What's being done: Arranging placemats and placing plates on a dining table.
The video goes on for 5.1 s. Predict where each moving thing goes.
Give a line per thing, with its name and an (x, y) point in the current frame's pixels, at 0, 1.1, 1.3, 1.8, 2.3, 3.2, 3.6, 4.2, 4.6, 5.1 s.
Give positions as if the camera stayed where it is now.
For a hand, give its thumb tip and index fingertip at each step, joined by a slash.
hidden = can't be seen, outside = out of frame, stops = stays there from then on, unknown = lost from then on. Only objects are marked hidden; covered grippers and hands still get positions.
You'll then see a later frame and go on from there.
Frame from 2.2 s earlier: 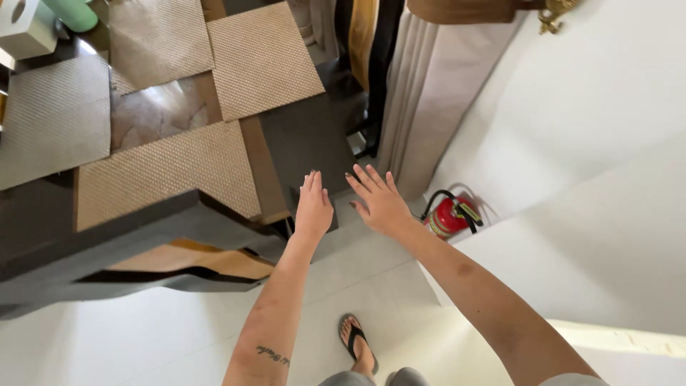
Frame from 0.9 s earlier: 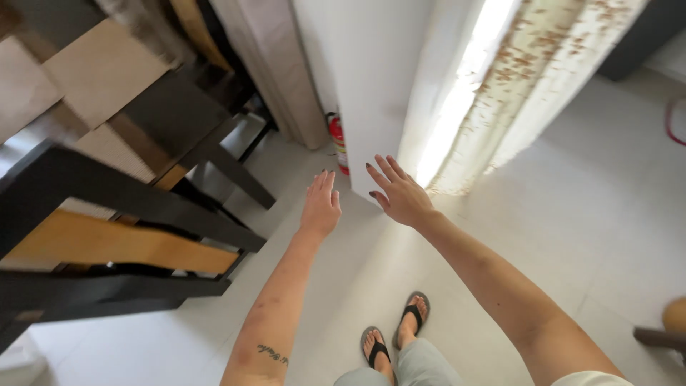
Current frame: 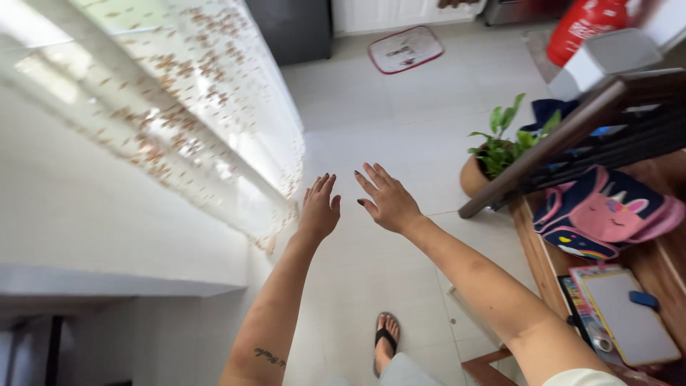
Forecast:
left hand: (336, 197)/(332, 175) (404, 43)/(406, 26) (411, 27)/(414, 12) outside outside outside outside outside outside outside
right hand: (362, 202)/(357, 174) (431, 48)/(432, 24) (439, 29)/(441, 7) outside outside outside outside outside outside outside

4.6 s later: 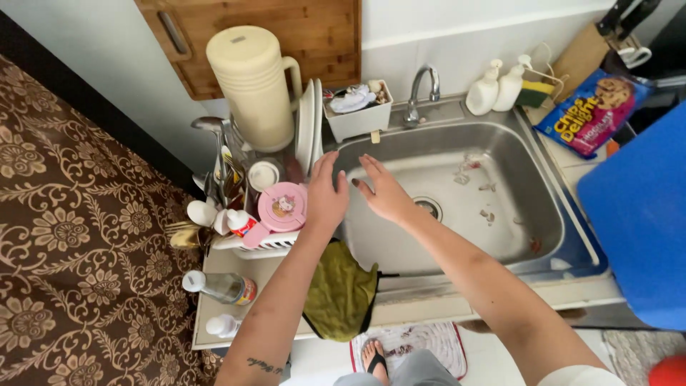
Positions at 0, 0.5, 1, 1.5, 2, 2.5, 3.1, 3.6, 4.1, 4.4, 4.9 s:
white dinner plate: (315, 123) (315, 123) (320, 111) (320, 112) (321, 110) (339, 103) (366, 115) (380, 142) (389, 176) (383, 215) (382, 274)
left hand: (341, 174)/(335, 152) (319, 141)/(300, 126) (318, 150)/(302, 128) (318, 157)/(301, 126) (312, 150)/(300, 126) (331, 151)/(324, 117) (357, 156)/(352, 121) (357, 146)/(349, 144) (342, 173)/(345, 175) (332, 215)/(328, 213) (325, 287)/(327, 276)
right hand: (359, 184)/(362, 157) (333, 144)/(333, 122) (316, 136)/(315, 124) (314, 138)/(312, 127) (318, 135)/(314, 124) (345, 114)/(339, 110) (376, 104)/(368, 111) (424, 123)/(432, 102) (438, 142)/(431, 137) (437, 187)/(429, 171) (441, 248)/(430, 237)

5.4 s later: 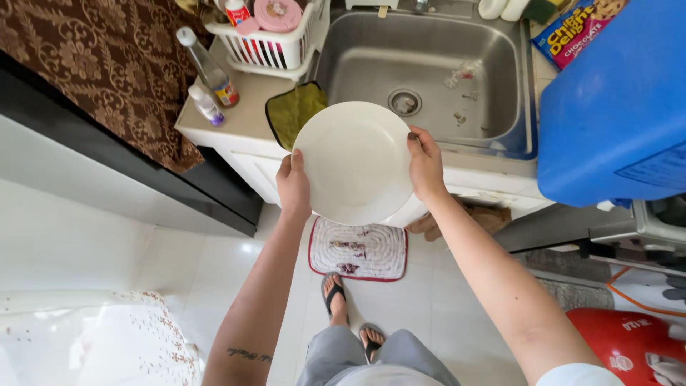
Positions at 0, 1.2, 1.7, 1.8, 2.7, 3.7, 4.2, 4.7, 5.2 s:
white dinner plate: (354, 163) (266, 263) (254, 330) (258, 342) outside outside outside outside outside
left hand: (296, 151)/(306, 153) (193, 254)/(215, 252) (176, 317)/(200, 307) (179, 328)/(204, 318) outside outside outside outside outside
right hand: (411, 136)/(404, 129) (327, 237)/(323, 223) (320, 311)/(316, 293) (324, 323)/(321, 305) outside outside outside outside outside

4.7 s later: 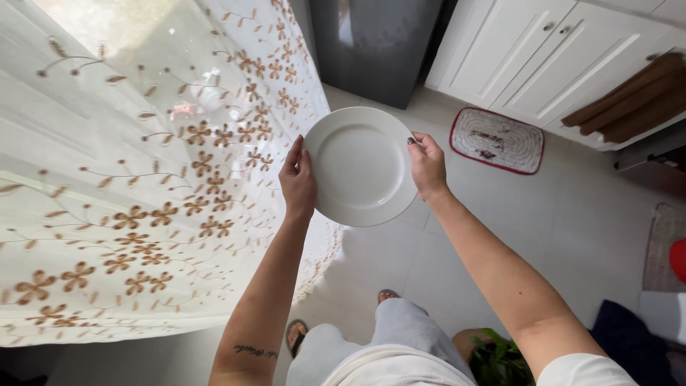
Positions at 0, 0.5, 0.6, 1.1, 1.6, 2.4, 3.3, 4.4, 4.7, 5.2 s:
white dinner plate: (360, 166) (273, 216) (263, 229) (252, 276) (226, 307) outside outside outside outside outside
left hand: (306, 153)/(302, 138) (216, 195)/(216, 176) (205, 207)/(206, 189) (189, 264)/(190, 244) (160, 295)/(164, 273) outside outside outside outside outside
right hand: (411, 141)/(405, 137) (328, 195)/(328, 181) (318, 207)/(321, 188) (306, 246)/(308, 230) (278, 275)/(278, 260) (97, 354)/(106, 337) (11, 378)/(23, 360) outside outside outside

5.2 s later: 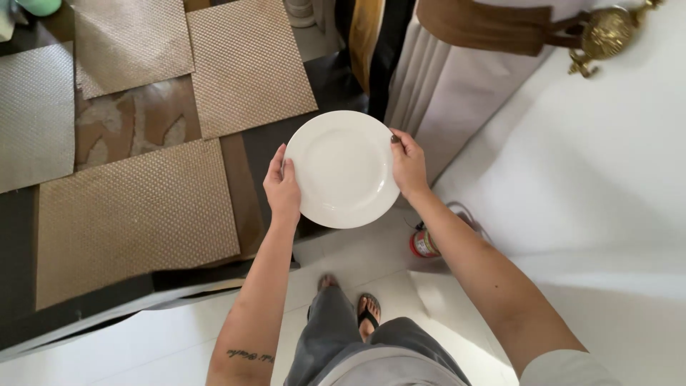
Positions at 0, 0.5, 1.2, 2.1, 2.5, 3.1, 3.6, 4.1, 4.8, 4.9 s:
white dinner plate: (343, 169) (299, 115) (262, 82) (249, 73) (247, 67) (242, 63) stops
left hand: (288, 159)/(284, 145) (247, 105)/(241, 96) (216, 82)/(210, 77) (210, 74)/(197, 68) (219, 80)/(200, 71) (219, 103)/(203, 94) (232, 122)/(217, 116) (290, 144)/(281, 133) (332, 239)/(325, 220) (334, 253)/(327, 232)
right hand: (393, 138)/(387, 132) (339, 84)/(336, 77) (287, 59)/(291, 36) (276, 56)/(277, 35) (275, 62)/(271, 35) (268, 80)/(261, 58) (295, 111)/(297, 86) (354, 155)/(361, 133) (410, 265)/(419, 242) (410, 281)/(418, 255)

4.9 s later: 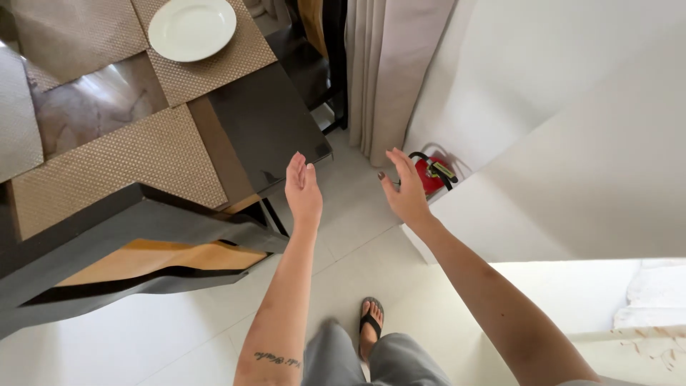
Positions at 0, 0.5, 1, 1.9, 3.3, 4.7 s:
left hand: (309, 166)/(299, 153) (309, 223)/(303, 207) (365, 303)/(364, 282) outside outside outside
right hand: (383, 177)/(386, 153) (396, 241)/(395, 221) (445, 350)/(445, 326) outside outside outside

